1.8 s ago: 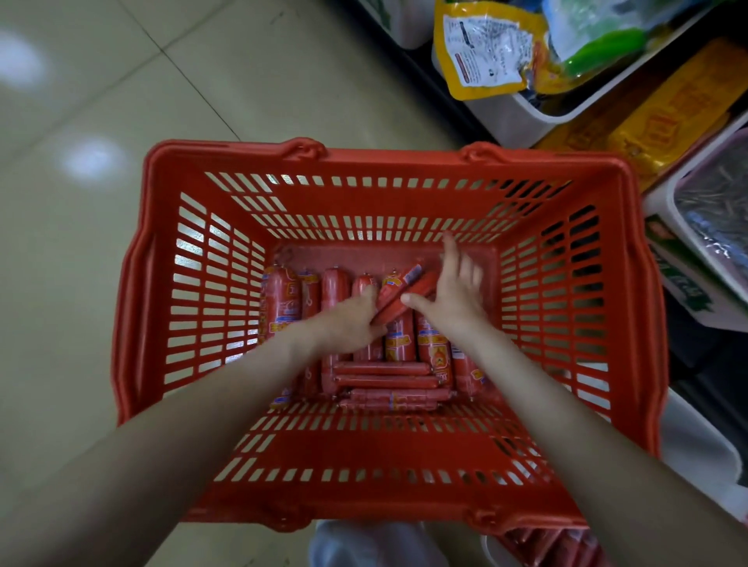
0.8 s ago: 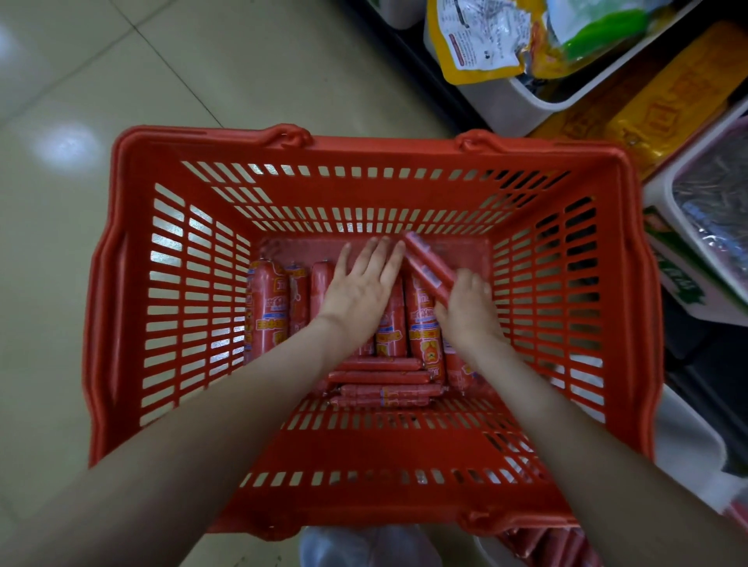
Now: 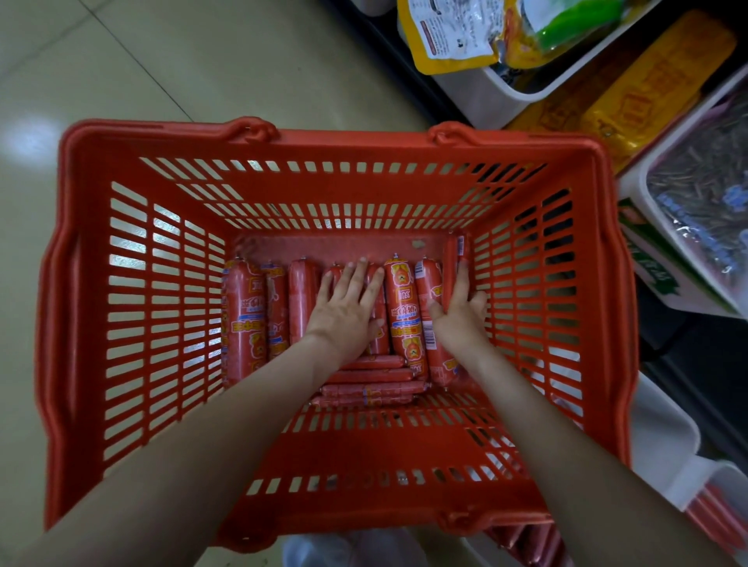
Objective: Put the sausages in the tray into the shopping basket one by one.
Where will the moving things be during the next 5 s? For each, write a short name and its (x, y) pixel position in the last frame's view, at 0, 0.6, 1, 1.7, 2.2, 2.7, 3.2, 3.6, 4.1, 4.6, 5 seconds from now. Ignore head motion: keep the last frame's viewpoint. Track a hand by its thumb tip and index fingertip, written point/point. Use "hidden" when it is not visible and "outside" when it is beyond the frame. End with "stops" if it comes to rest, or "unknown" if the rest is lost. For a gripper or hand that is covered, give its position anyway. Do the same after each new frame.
pair of thin red sausages: (456, 271) (443, 267) (449, 273) (453, 266) (455, 265) (455, 267) (418, 273) (418, 274) (418, 275) (389, 253) (354, 269)
left hand: (384, 311)/(376, 260) (376, 303)/(366, 250) (412, 312)/(404, 261) (412, 300)/(425, 264) (402, 304)/(439, 261) (401, 313)/(438, 263) (416, 303)/(408, 249) (429, 295)/(419, 252) (397, 310)/(384, 254) (393, 268)/(397, 261) (369, 255)/(369, 259)
right hand: (432, 295)/(469, 257) (436, 288)/(487, 262) (439, 320)/(490, 264) (455, 301)/(472, 288) (460, 289)/(466, 286) (457, 303)/(474, 284) (424, 256)/(463, 238) (395, 256)/(382, 243) (441, 265)/(466, 244) (355, 258)/(351, 228) (407, 265)/(429, 234)

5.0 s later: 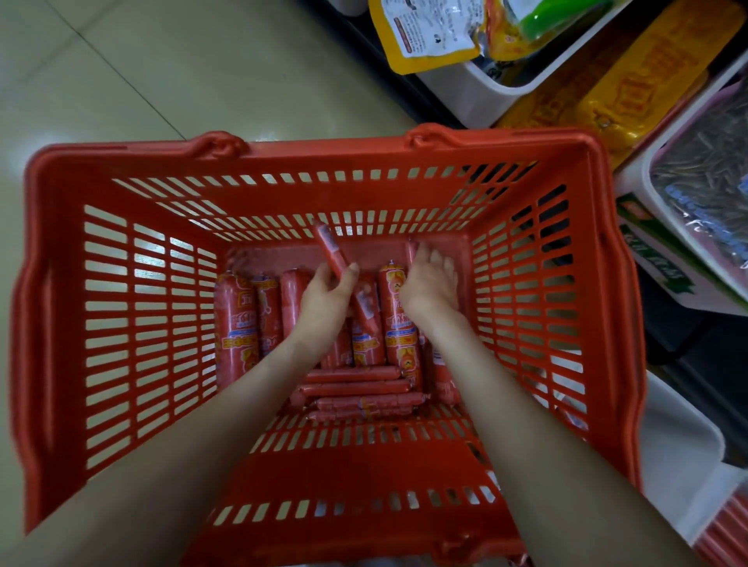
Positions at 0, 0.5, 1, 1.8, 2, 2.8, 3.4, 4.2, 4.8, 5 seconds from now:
pair of thin red sausages: (346, 278) (377, 276) (386, 288) (354, 277) (351, 267) (386, 272) (421, 256) (410, 247) (395, 245) (395, 245)
left hand: (360, 264)/(361, 267) (380, 272)/(383, 271) (402, 307)/(396, 268) (337, 279)/(334, 244) (334, 272)/(323, 236) (376, 322)/(352, 266) (389, 316)/(381, 268) (378, 272)/(383, 238) (472, 280)/(467, 238) (745, 332)/(730, 276)
right hand: (402, 271)/(425, 237) (391, 258)/(390, 228) (359, 266)/(382, 264) (356, 286)/(352, 240) (368, 278)/(365, 232) (391, 299)/(418, 272) (432, 279)/(452, 246) (449, 281)/(447, 229) (513, 253)/(505, 214) outside

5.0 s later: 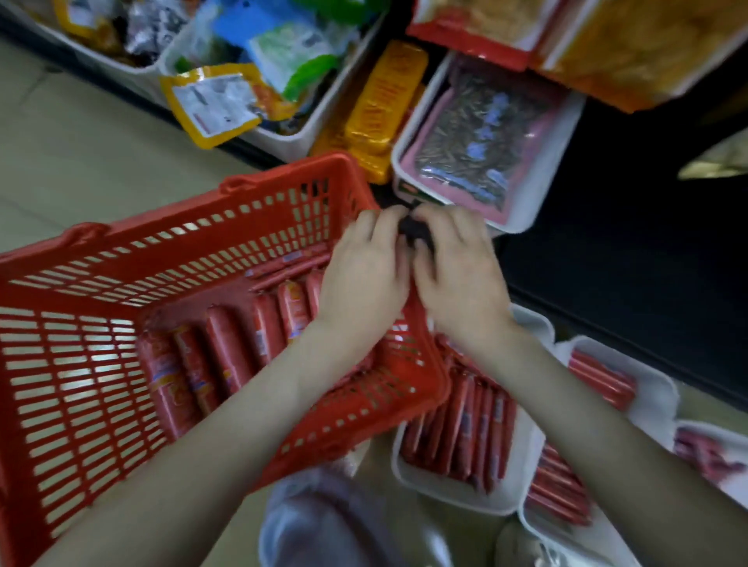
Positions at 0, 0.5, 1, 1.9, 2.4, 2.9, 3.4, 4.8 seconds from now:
two thin red sausages: hidden (455, 423) (447, 385) (450, 406) (454, 418) (447, 402) (450, 403) (361, 320)
single thin red sausage: hidden hidden hidden (489, 408) (458, 426) (470, 415) (460, 406) (455, 279)
left hand: (409, 241)/(409, 213) (457, 397)/(445, 372) (461, 411)/(448, 388) (459, 406)/(444, 390) (463, 422)/(451, 402) (444, 424)/(432, 387) (458, 430)/(452, 413) (367, 331)/(370, 318)
right hand: (439, 249)/(433, 221) (485, 423)/(489, 390) (469, 433)/(481, 399) (490, 440)/(503, 401) (482, 421)/(485, 413) (487, 434)/(504, 405) (478, 424)/(493, 401) (424, 290)/(413, 290)

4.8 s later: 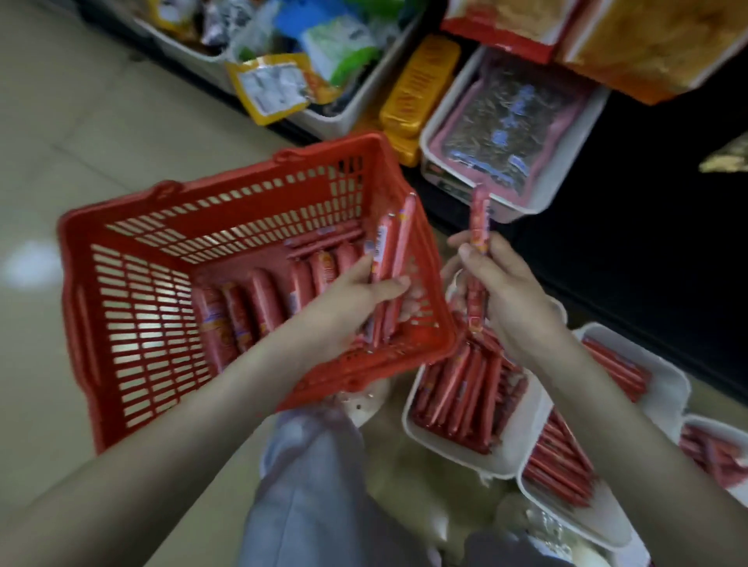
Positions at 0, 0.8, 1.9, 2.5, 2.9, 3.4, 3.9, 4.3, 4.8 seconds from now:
pair of thin red sausages: (324, 238) (324, 238) (324, 238) (310, 244) (318, 248) (329, 246) (238, 254) (233, 267) (228, 254)
two thin red sausages: (392, 269) (327, 293) (331, 310) (322, 310) stops
single thin red sausage: (478, 257) (334, 316) (332, 325) stops
left hand: (395, 283)/(399, 271) (312, 299)/(305, 296) (339, 320)/(343, 306) (303, 268)/(276, 232) (297, 282)/(274, 263) (273, 291)/(257, 262) (219, 293)/(191, 276) (229, 281)/(208, 267) (215, 276)/(205, 258)
right hand: (447, 249)/(438, 248) (354, 300)/(340, 291) (345, 293)/(346, 286) (321, 240)/(310, 222) (331, 244)/(308, 226) (337, 245)/(321, 230) (228, 269)/(229, 260) (206, 266)/(203, 272) (209, 260)/(216, 246)

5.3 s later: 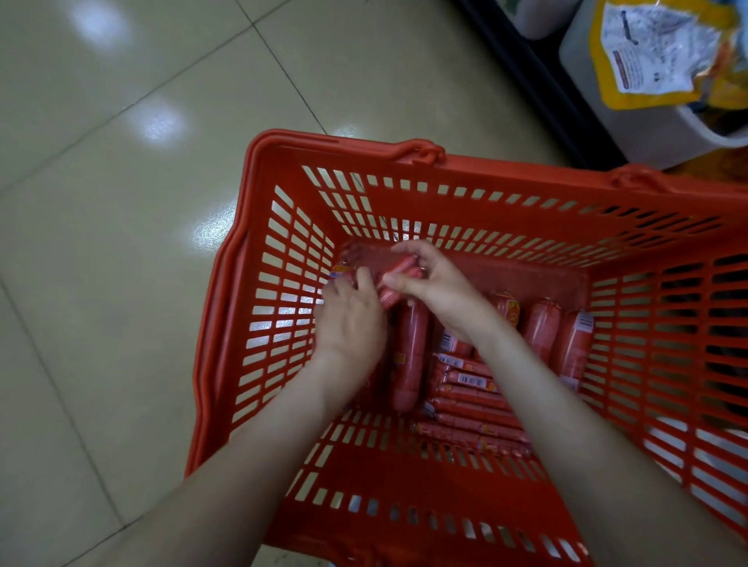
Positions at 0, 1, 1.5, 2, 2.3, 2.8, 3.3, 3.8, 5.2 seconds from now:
pair of thin red sausages: (395, 284) (333, 335) (333, 335) (333, 335) (333, 335) (333, 335) (333, 335) (333, 335) hidden
pair of thin red sausages with barcodes: hidden hidden hidden outside outside outside outside (431, 348) (353, 350)
left hand: (374, 304)/(356, 268) (489, 325)/(476, 284) outside outside outside/(658, 531) outside outside (301, 311)/(284, 244) outside
right hand: (382, 280)/(386, 250) (485, 294)/(468, 259) outside outside outside outside outside (406, 318)/(414, 320) outside

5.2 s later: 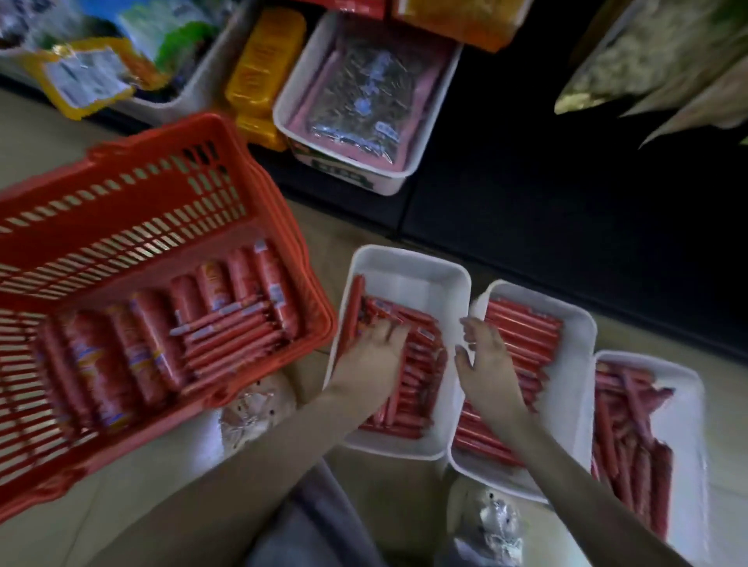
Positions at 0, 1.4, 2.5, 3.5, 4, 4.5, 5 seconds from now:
thin red sausages with yellow labels: (389, 392) (368, 358) (31, 326) (45, 384) stops
bunch of thin red sausages: hidden hidden hidden hidden (383, 357) (385, 366) (402, 351)
left hand: (396, 349)/(405, 320) (377, 367)/(369, 366) outside/(10, 351) (348, 344)/(373, 324) (383, 380)/(384, 375) (379, 373)/(371, 350) (375, 367)/(391, 342)
right hand: (460, 349)/(459, 322) (406, 332)/(417, 311) (10, 355)/outside (397, 306)/(394, 286) (395, 377)/(393, 366) (392, 364)/(387, 367) (383, 367)/(377, 358)

